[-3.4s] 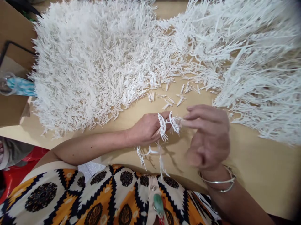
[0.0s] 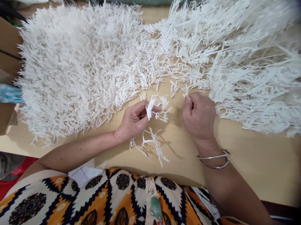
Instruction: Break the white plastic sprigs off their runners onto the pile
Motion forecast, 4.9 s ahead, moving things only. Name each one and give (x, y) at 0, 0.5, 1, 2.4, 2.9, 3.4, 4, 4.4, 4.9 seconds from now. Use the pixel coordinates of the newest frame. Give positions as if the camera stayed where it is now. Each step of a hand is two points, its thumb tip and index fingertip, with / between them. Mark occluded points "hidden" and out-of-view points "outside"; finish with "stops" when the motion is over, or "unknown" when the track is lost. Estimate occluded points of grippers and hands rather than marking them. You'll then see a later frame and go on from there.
left hand: (158, 112)/(158, 113) (156, 106)/(155, 104) (155, 103)/(153, 102) (165, 114)/(159, 111) (165, 118)/(160, 115) (166, 115)/(159, 114) (165, 114)/(162, 114) (164, 113)/(159, 115) (163, 112)/(163, 111)
right hand: (184, 100)/(187, 110) (159, 119)/(161, 111) (184, 104)/(185, 113) (164, 114)/(164, 109) (168, 113)/(166, 113) (188, 102)/(183, 92) (169, 115)/(166, 114) (185, 100)/(184, 95) (170, 110)/(170, 114)

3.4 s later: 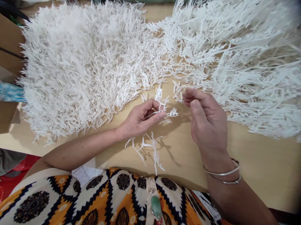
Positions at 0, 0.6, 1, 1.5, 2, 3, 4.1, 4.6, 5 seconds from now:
white plastic runner, nearly stripped: (153, 130) (151, 129) (150, 131) (149, 130) (149, 135) (148, 138) (151, 139) (147, 142) (147, 139)
left hand: (168, 117)/(161, 116) (166, 116)/(163, 115) (166, 115)/(160, 116) (165, 114)/(165, 112) (165, 112)/(163, 111) (163, 119)/(154, 127) (167, 116)/(153, 129) (166, 116)/(151, 129) (166, 113)/(154, 125)
right hand: (191, 103)/(186, 93) (171, 116)/(167, 115) (188, 102)/(187, 96) (171, 112)/(172, 115) (185, 103)/(185, 95) (167, 119)/(163, 109) (176, 115)/(172, 113) (207, 97)/(199, 103) (166, 116)/(168, 122)

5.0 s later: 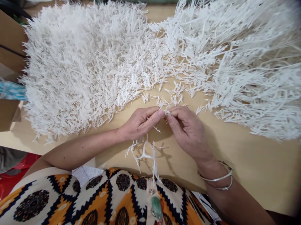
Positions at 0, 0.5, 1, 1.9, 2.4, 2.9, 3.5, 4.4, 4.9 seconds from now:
white plastic runner, nearly stripped: (148, 139) (147, 141) (147, 150) (135, 180) (130, 187) (120, 188) stops
tangled bunch of white plastic runners: (250, 69) (250, 69) (250, 69) (250, 69) (285, 41) outside outside outside outside
left hand: (167, 113)/(155, 125) (159, 109)/(151, 123) (155, 103)/(154, 121) (138, 164)/(129, 155) (130, 173)/(136, 163) (151, 161)/(158, 165) (194, 105)/(194, 87) (204, 112)/(216, 97) (220, 106)/(223, 102)
right hand: (167, 117)/(169, 123) (203, 97)/(197, 102) (162, 111)/(168, 93) (160, 97)/(168, 73) (245, 61)/(234, 72) (185, 93)/(173, 80) (240, 75)/(235, 74) outside (224, 74)/(229, 56)

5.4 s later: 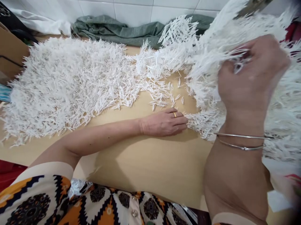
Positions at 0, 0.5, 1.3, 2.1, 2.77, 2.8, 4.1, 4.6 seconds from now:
white plastic runner full of sprigs: hidden hidden hidden (156, 97) (151, 99) (151, 99) (140, 122) (133, 133)
tangled bunch of white plastic runners: (226, 56) (226, 53) (222, 54) (153, 96) stops
left hand: (183, 130)/(182, 126) (186, 115)/(188, 117) (172, 88)/(180, 85) (128, 81)/(135, 83) (142, 99)/(139, 100) (141, 98)/(139, 100) (121, 144)/(121, 142) (119, 119)/(114, 123)
right hand: (228, 70)/(226, 55) (231, 67)/(240, 51) (215, 72)/(211, 60) (161, 96)/(154, 84) (155, 102)/(148, 95) (155, 100)/(149, 94) (157, 120)/(150, 113) (135, 117)/(136, 121)

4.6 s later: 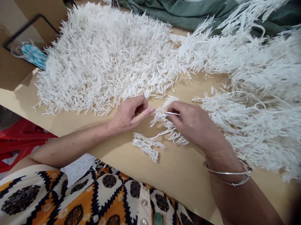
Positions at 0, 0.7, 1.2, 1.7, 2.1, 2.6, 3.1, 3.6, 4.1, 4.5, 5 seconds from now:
white plastic runner full of sprigs: (161, 130) (153, 124) (152, 125) (152, 125) (151, 125) (150, 125) (151, 140) (159, 139) (157, 139) (157, 142) (155, 143)
left hand: (156, 112)/(145, 115) (151, 104)/(148, 98) (152, 105)/(151, 100) (148, 109)/(147, 105) (156, 105)/(154, 100) (157, 104)/(155, 105) (155, 116)/(159, 113) (163, 118)/(153, 118) (164, 119)/(153, 118) (162, 118)/(159, 120) (163, 118)/(152, 121)
right hand: (167, 114)/(169, 118) (156, 106)/(150, 107) (156, 105)/(149, 106) (169, 98)/(167, 96) (162, 102)/(169, 100) (163, 105)/(169, 98) (150, 115)/(150, 109) (173, 98)/(177, 97) (158, 107)/(159, 108) (176, 95)/(175, 98) (155, 113)/(159, 106)

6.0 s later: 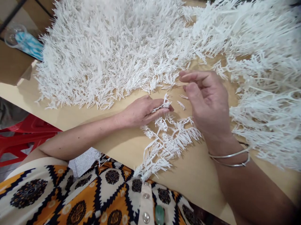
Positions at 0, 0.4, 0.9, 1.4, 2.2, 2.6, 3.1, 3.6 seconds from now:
white plastic runner full of sprigs: (167, 137) (166, 136) (167, 138) (165, 136) (165, 131) (165, 132) (160, 128) (165, 123)
left hand: (172, 112)/(168, 113) (173, 107)/(163, 111) (172, 110)/(161, 117) (171, 105)/(157, 115) (168, 100)/(158, 113) (168, 100)/(162, 113) (163, 89)/(164, 101) (154, 86)/(166, 92)
right hand: (181, 89)/(184, 81) (173, 95)/(174, 97) (184, 86)/(189, 91) (166, 105)/(169, 92) (166, 100)/(170, 103) (184, 88)/(183, 89) (169, 107)/(168, 99) (178, 90)/(182, 90)

